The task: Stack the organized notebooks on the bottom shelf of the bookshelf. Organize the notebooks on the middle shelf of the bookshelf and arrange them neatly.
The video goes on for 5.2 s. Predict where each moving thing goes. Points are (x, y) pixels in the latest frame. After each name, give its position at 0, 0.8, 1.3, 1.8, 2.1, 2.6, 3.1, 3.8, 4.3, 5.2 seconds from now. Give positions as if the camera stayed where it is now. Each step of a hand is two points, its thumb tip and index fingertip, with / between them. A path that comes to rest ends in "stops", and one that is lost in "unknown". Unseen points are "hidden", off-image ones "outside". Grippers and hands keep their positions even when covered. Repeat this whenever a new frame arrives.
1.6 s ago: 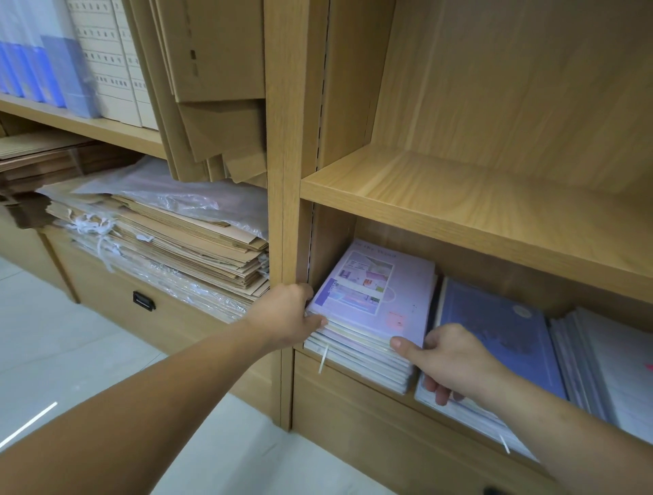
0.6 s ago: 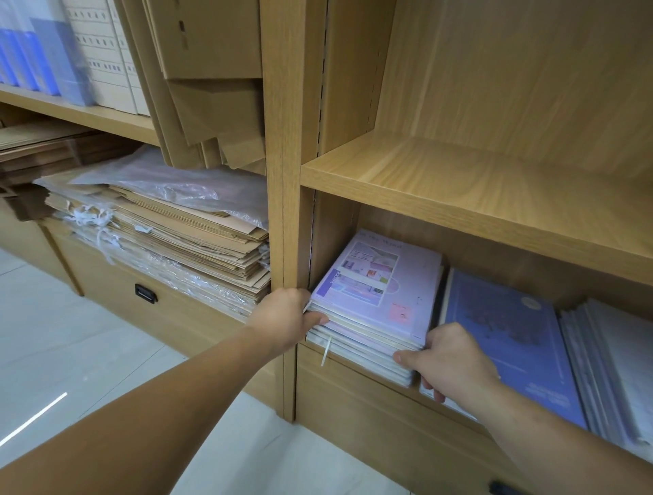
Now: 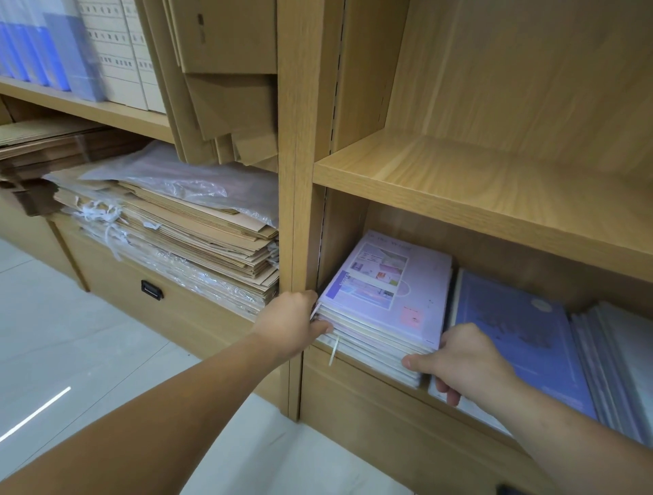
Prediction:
stack of large purple illustrated notebooks: (386, 297) (386, 299) (387, 297) (388, 298) (390, 298) (477, 322) stops
left hand: (331, 322)/(316, 316) (333, 310)/(314, 322) (333, 312)/(309, 318) (337, 312)/(325, 289) (336, 311)/(328, 296) (348, 323)/(343, 318) unknown
right hand: (403, 360)/(437, 374) (399, 343)/(430, 361) (398, 352)/(439, 362) (406, 346)/(447, 366) (406, 350)/(445, 362) (442, 354)/(485, 363) unknown

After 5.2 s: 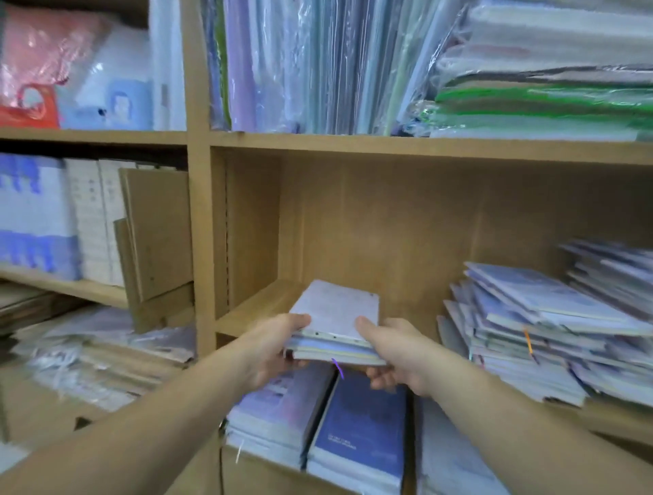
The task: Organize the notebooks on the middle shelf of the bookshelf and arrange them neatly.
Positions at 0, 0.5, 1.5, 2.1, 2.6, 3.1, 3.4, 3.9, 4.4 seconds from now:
white notebooks with purple ribbon: (335, 322) (328, 329) (329, 328) (330, 328) (332, 329) (332, 328) (334, 328) (331, 327) (278, 309)
left hand: (310, 321)/(313, 328) (315, 367)/(306, 348) (307, 353)/(303, 324) (305, 366)/(292, 365) (308, 360)/(291, 364) (310, 356)/(289, 357) (314, 356)/(293, 353) (307, 363)/(285, 357) (251, 331)/(240, 326)
right hand: (355, 320)/(362, 339) (341, 372)/(359, 350) (346, 352)/(359, 345) (347, 367)/(353, 353) (348, 369)/(353, 354) (354, 354)/(363, 359) (359, 351)/(369, 364) (348, 366)/(361, 363) (287, 340)/(302, 345)

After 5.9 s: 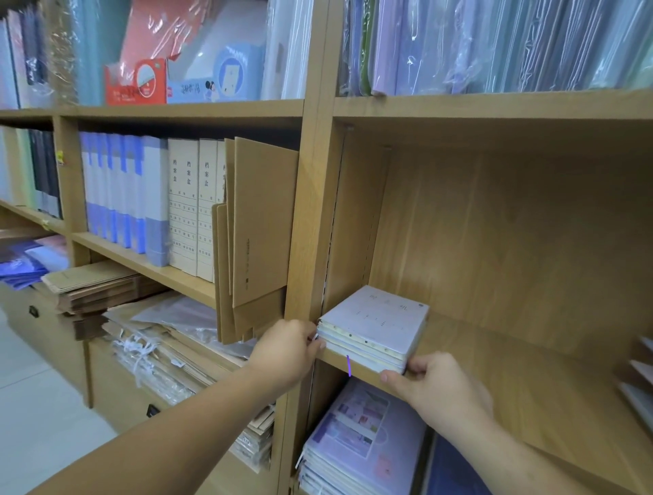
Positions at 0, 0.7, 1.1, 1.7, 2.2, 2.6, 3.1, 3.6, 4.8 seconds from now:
white notebooks with purple ribbon: (374, 325) (383, 327) (387, 330) (383, 329) (380, 329) (376, 325) stops
notebooks with blue landscape cover: outside outside outside outside outside outside outside outside (604, 426)
left hand: (321, 338)/(311, 353) (326, 336)/(332, 345) (337, 362)/(329, 352) (334, 348)/(333, 339) (334, 352)/(326, 345) (462, 382)/(458, 373) outside outside (516, 401)/(502, 408)
right hand: (382, 366)/(396, 376) (386, 373)/(404, 386) (438, 386)/(479, 408) (387, 381)/(405, 392) (397, 376)/(434, 399) (528, 380)/(551, 378) outside outside (640, 446)/outside

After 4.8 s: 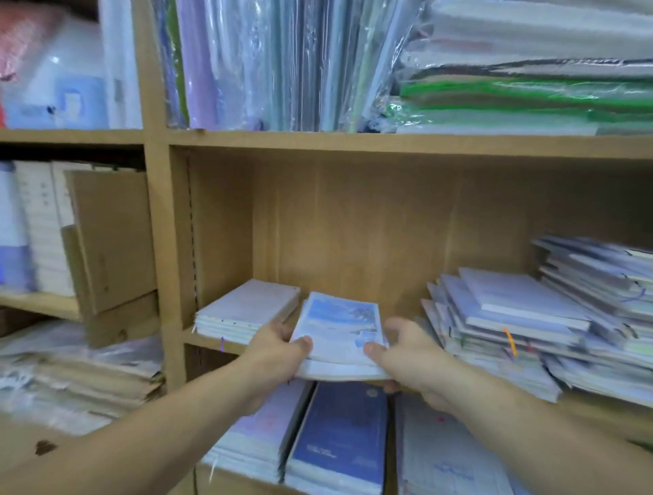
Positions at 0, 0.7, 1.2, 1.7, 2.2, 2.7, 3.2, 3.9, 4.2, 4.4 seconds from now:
notebooks with blue landscape cover: (340, 335) (325, 333) (323, 330) (321, 331) (312, 325) (315, 326) (300, 346) stops
lavender notebooks with orange ribbon: (518, 303) (518, 303) (518, 303) (518, 303) (518, 303) (518, 303) (518, 303) (523, 302) (481, 306) (410, 303)
left hand: (309, 336)/(306, 343) (309, 369)/(305, 359) (308, 362)/(302, 348) (305, 363)/(279, 363) (286, 347)/(265, 355) (276, 349)/(263, 359) (442, 301)/(423, 323) (502, 296)/(490, 305) (450, 304)/(454, 312) (373, 297)/(374, 313)
right hand: (364, 342)/(371, 330) (345, 382)/(351, 364) (338, 367)/(353, 361) (339, 364)/(351, 362) (326, 361)/(345, 362) (325, 365)/(350, 371) (492, 279)/(511, 293) (550, 308)/(562, 321) (514, 310)/(526, 309) (432, 308)/(443, 315)

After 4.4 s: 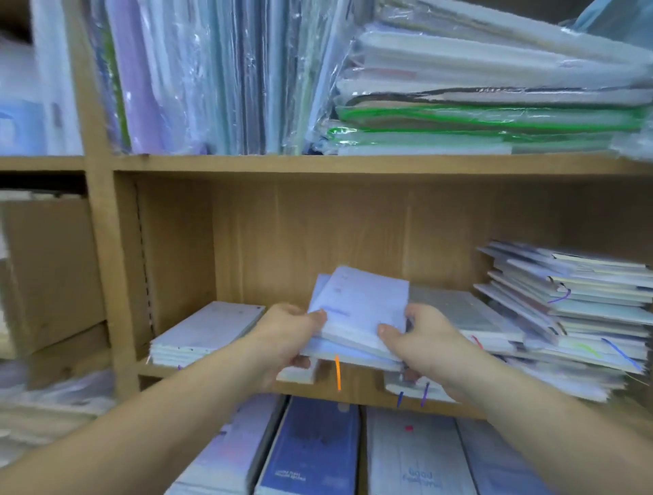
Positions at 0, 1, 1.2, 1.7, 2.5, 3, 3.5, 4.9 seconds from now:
lavender notebooks with orange ribbon: (359, 315) (281, 335) (280, 336) (277, 334) (279, 333) (275, 334) (285, 328) (285, 328)
grey-green notebooks with red ribbon: (464, 316) (464, 316) (464, 316) (464, 316) (464, 316) (464, 316) (464, 316) (434, 328)
left hand: (323, 312)/(324, 329) (260, 368)/(242, 364) (252, 364)/(244, 356) (247, 360)/(229, 361) (245, 363)/(227, 364) (243, 361)/(224, 372) (345, 342)/(332, 351) (433, 363)/(430, 337)
right hand: (379, 319)/(390, 325) (282, 356)/(296, 350) (280, 356)/(292, 347) (288, 356)/(295, 354) (290, 354)/(310, 370) (283, 372)/(305, 378) (371, 312)/(387, 326) (448, 354)/(456, 344)

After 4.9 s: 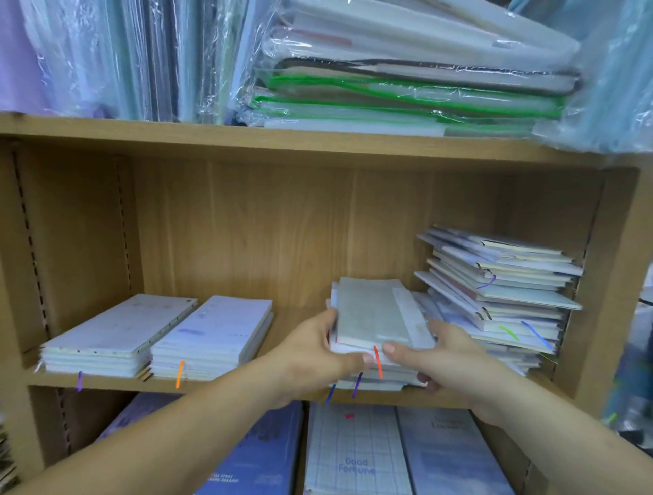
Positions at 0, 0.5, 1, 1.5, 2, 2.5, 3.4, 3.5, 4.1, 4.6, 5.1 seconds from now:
grey-green notebooks with red ribbon: (380, 316) (377, 320) (375, 324) (283, 307) (219, 321) (218, 319) (215, 319) (213, 319) (209, 320) (203, 322) (193, 309)
left hand: (367, 355)/(367, 328) (358, 368)/(353, 343) (357, 371)/(340, 368) (244, 348)/(214, 347) (176, 353)/(146, 352) (170, 337)/(145, 353) (164, 352)/(147, 360) (161, 359)/(146, 367) (164, 374)/(140, 385) (161, 374)/(146, 379) (241, 339)/(230, 341)
right hand: (381, 345)/(391, 334) (380, 368)/(415, 349) (387, 375)/(392, 354) (281, 352)/(284, 327) (217, 362)/(228, 345) (222, 346)/(231, 357) (213, 333)/(242, 349) (210, 342)/(238, 351) (215, 385)/(234, 379) (213, 384)/(230, 377) (271, 330)/(304, 337)

